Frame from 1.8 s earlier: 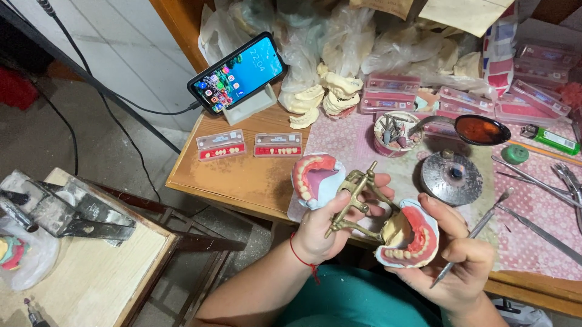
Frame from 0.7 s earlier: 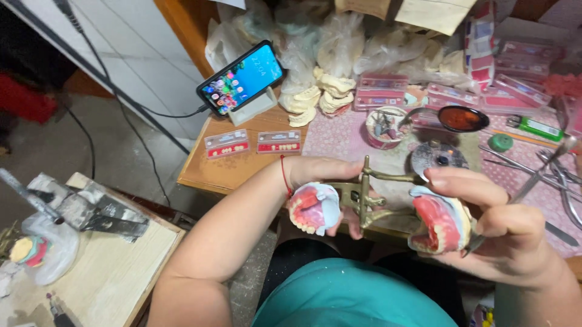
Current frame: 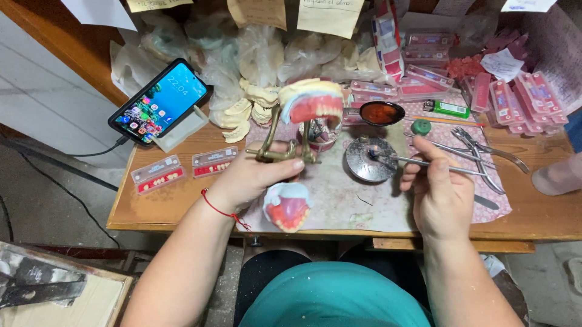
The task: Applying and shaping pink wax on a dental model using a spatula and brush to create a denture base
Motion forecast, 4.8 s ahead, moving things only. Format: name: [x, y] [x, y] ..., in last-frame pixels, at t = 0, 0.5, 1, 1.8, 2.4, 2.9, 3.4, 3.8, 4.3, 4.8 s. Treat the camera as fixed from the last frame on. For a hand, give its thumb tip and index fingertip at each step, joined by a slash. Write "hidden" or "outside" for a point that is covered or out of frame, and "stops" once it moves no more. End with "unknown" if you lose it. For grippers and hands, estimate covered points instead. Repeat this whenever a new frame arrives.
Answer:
brass articulator with denture models: [296, 154] [309, 128] [293, 125] [301, 125] stops
metal wax spatula: [435, 165] [421, 168] [422, 166] [433, 130] [375, 185] [429, 142] [438, 135] [379, 183] [379, 183] [425, 135]
left hand: [301, 167]/[307, 157] [317, 135]/[292, 147] [300, 128]/[302, 148] [307, 129]/[315, 128] [306, 128]/[314, 126] [304, 128]/[311, 131] [307, 129]/[302, 146] [307, 128]/[302, 143] [305, 127]/[306, 142] [305, 127]/[300, 143]
right hand: [439, 159]/[420, 140] [432, 160]/[407, 160] [433, 164]/[421, 162] [445, 127]/[433, 125] [384, 188]/[368, 187] [439, 140]/[428, 138] [447, 130]/[434, 128] [389, 185]/[374, 184] [390, 188]/[377, 186] [439, 138]/[426, 132]

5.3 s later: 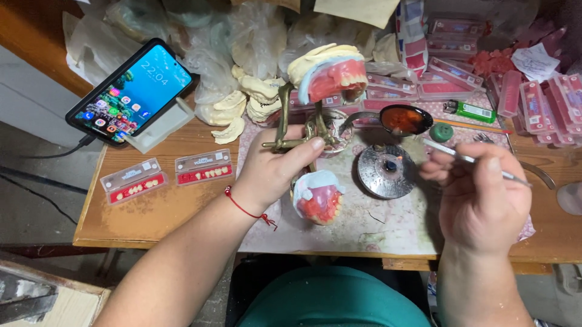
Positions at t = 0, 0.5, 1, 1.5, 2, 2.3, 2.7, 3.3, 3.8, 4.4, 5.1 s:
metal wax spatula: [473, 161] [407, 205] [405, 212] [400, 212] [416, 210] [451, 186] [459, 186] [419, 230] [414, 233] [406, 237] [410, 240]
left hand: [319, 142]/[313, 163] [319, 143]/[310, 163] [319, 143]/[310, 164] [319, 144]/[310, 164] [319, 142]/[312, 161] [318, 139]/[313, 160] [321, 136]/[319, 161] [326, 142]/[330, 145] [320, 141]/[328, 143] [320, 141]/[323, 152] [321, 141]/[311, 167]
right hand: [488, 156]/[462, 150] [426, 212]/[402, 202] [419, 222]/[396, 210] [413, 224]/[392, 212] [444, 229]/[416, 208] [461, 176]/[450, 178] [464, 176]/[451, 176] [416, 227]/[394, 224] [405, 225]/[385, 222] [395, 227]/[376, 224] [400, 233]/[381, 225]

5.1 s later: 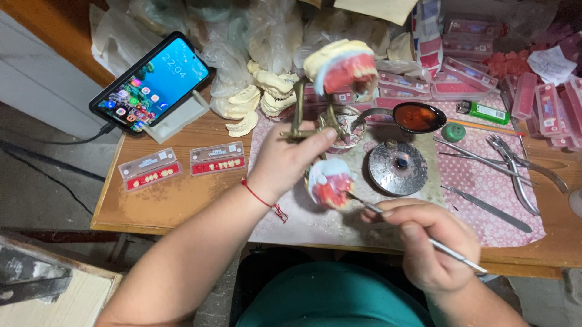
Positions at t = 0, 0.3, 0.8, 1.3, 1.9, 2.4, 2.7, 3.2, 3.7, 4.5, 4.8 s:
brass articulator with denture models: [326, 126] [325, 125] [330, 132] [332, 133] [332, 132] [322, 127] [317, 130] [305, 121] [314, 124] stops
metal wax spatula: [416, 233] [420, 218] [403, 224] [420, 224] [417, 228] [487, 181] [464, 186] stops
translucent plastic torch bottle: [577, 202] [577, 202] [577, 202] [577, 202] [577, 202] [577, 202] [577, 202] outside [388, 224] [381, 226] [393, 228]
left hand: [331, 134]/[321, 159] [330, 132]/[323, 151] [333, 140]/[321, 159] [335, 140]/[323, 158] [335, 140]/[327, 158] [330, 133]/[332, 149] [326, 135]/[331, 127] [308, 130]/[314, 127] [320, 128]/[322, 149] [321, 132]/[324, 138] [321, 132]/[322, 148]
right hand: [407, 225]/[388, 218] [419, 216]/[398, 210] [400, 221]/[380, 216] [422, 222]/[403, 216] [414, 226]/[395, 222] [516, 257]/[490, 163] [464, 188]/[456, 182] outside [374, 255]/[396, 203] [360, 249]/[387, 204] [374, 251]/[399, 205]

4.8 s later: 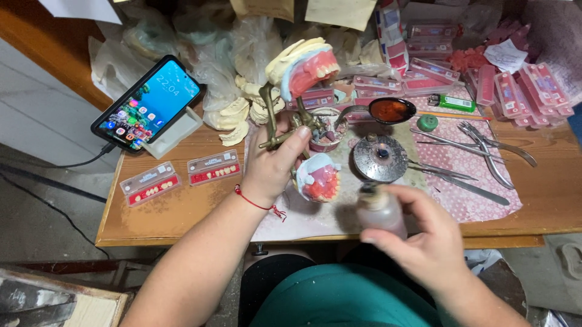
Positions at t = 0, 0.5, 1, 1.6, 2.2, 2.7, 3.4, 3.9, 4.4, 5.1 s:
brass articulator with denture models: [298, 126] [303, 131] [309, 132] stops
metal wax spatula: [442, 171] [442, 171] [439, 171] [436, 164] [448, 165] [455, 142] [429, 160] [397, 185] [388, 191] [389, 186]
translucent plastic torch bottle: [380, 213] outside [555, 178] stops
left hand: [304, 129]/[307, 145] [314, 134]/[317, 151] [316, 134]/[319, 147] [316, 133]/[317, 147] [320, 133]/[320, 150] [320, 133]/[319, 148] [318, 131]/[321, 139] [317, 130]/[324, 135] stops
right hand: [366, 236]/[383, 191] [573, 173]/outside [448, 182]/[452, 178] [421, 171]/[441, 167] [444, 160]/[425, 150] [471, 140]/[448, 137] [448, 153]/[428, 156] [411, 187]/[395, 187] [400, 196]/[385, 192] [402, 193]/[387, 188]

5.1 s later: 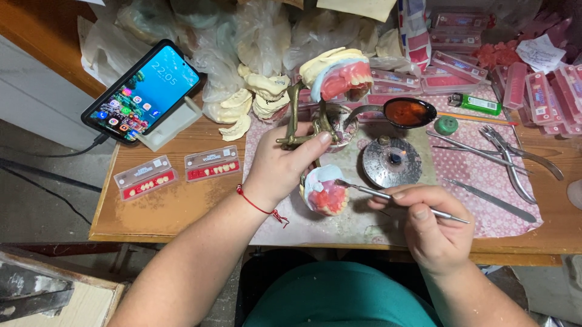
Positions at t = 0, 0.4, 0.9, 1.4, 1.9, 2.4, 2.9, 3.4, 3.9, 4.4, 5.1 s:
metal wax spatula: [402, 202] [405, 208] [435, 199] [455, 175] [459, 176] [461, 178] [461, 178] [462, 177] [459, 176] [409, 220] [402, 217]
left hand: [326, 136]/[334, 136] [325, 137]/[328, 145] [325, 136]/[325, 149] [323, 133]/[332, 137] [325, 131]/[335, 127] [327, 133]/[335, 121] [328, 133]/[335, 122] [327, 132]/[335, 138] [326, 132]/[334, 136] [329, 136]/[334, 137] [327, 138]/[332, 142]
right hand: [416, 210]/[399, 201] [419, 216]/[401, 208] [451, 204]/[429, 192] [468, 166]/[451, 167] [472, 168]/[455, 168] [472, 169]/[456, 170] [476, 170]/[457, 169] [476, 171]/[457, 170] [474, 170]/[456, 169] [420, 225]/[390, 217] [410, 222]/[386, 216]

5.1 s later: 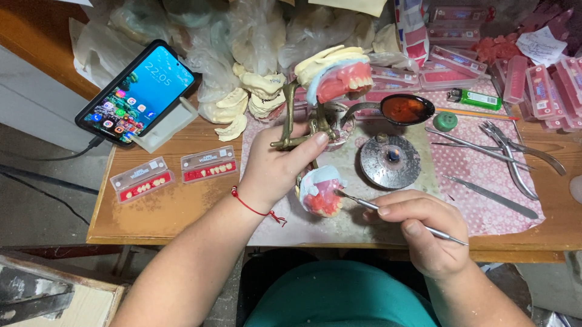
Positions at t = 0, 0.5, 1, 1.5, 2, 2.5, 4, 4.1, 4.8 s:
metal wax spatula: [400, 217] [404, 224] [397, 227] [387, 226] [398, 217] [398, 218] [408, 201] [409, 204] [405, 231]
left hand: [323, 138]/[328, 141] [322, 136]/[324, 147] [319, 135]/[324, 143] [321, 137]/[328, 137] [324, 139]/[325, 152] [324, 140]/[329, 148] [318, 136]/[306, 160] stops
right hand: [408, 223]/[384, 216] [414, 229]/[385, 223] [406, 237]/[377, 224] [394, 234]/[367, 222] [398, 223]/[373, 211] [405, 226]/[380, 216] [422, 204]/[401, 200] [422, 208]/[402, 201] [407, 240]/[387, 228]

